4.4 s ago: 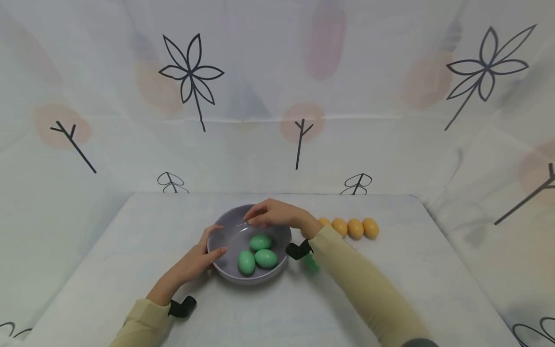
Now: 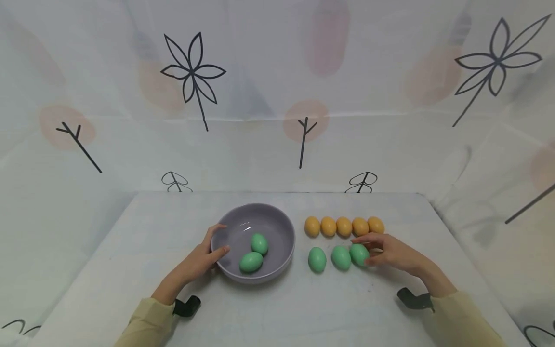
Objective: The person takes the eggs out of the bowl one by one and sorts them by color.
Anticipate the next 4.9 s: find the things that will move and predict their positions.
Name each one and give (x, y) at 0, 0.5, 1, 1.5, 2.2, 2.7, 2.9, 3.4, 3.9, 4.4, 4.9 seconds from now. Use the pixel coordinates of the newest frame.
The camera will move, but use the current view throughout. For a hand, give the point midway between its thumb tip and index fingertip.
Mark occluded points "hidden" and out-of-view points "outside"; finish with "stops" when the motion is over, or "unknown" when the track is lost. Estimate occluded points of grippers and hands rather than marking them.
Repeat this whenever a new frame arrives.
right hand: (367, 254) (362, 255) (361, 255) (361, 252) (352, 235) (317, 239) (298, 236) (262, 224) (248, 227) (258, 239) (261, 244)

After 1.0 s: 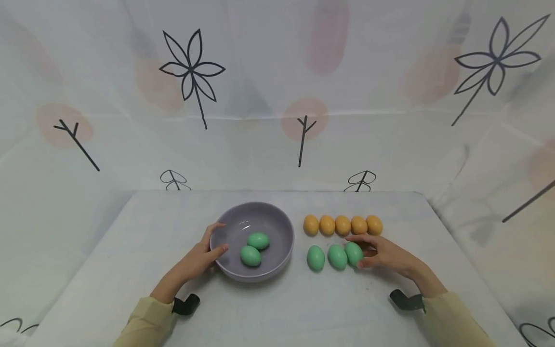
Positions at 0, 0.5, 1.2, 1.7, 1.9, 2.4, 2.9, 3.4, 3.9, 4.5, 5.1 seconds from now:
green egg: (258, 241) (258, 241) (258, 241) (258, 241) (258, 241) (258, 241) (258, 241) (258, 241) (259, 243) (260, 239) (271, 233)
right hand: (360, 254) (360, 250) (350, 234) (316, 238) (297, 234) (261, 223) (247, 225) (257, 238) (260, 243) (261, 238) (274, 230)

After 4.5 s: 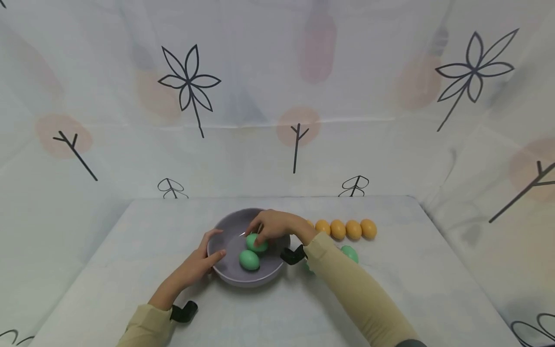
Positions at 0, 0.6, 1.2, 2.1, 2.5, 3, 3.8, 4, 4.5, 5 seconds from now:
green egg: (256, 243) (267, 236) (300, 229) (359, 242) (366, 250) (366, 256) stops
right hand: (258, 242) (270, 234) (306, 225) (368, 237) (375, 244) (371, 248) (371, 253) (371, 254) (372, 254) (377, 247)

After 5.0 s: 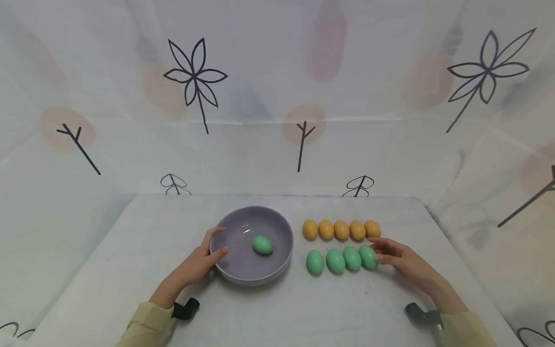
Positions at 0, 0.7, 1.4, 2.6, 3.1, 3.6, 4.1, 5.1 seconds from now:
green egg: (263, 245) (263, 245) (263, 245) (263, 245) (263, 245) (259, 249) (257, 245) (277, 229)
right hand: (382, 249) (385, 232) (315, 222) (251, 226) (256, 250) (259, 251) (258, 246) (276, 231)

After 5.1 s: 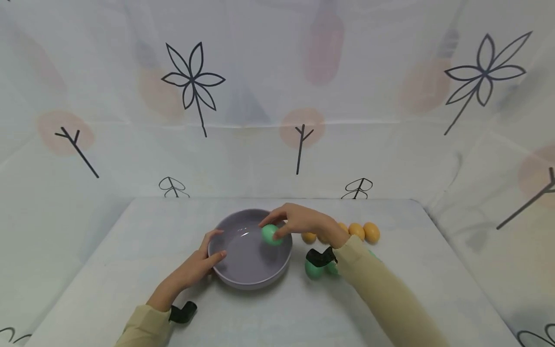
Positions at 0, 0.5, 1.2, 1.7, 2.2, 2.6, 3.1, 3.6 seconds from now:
green egg: (271, 234) (304, 227) (346, 224) (375, 232) (389, 251) (387, 260) stops
right hand: (274, 234) (308, 225) (352, 220) (382, 228) (397, 245) (393, 255) stops

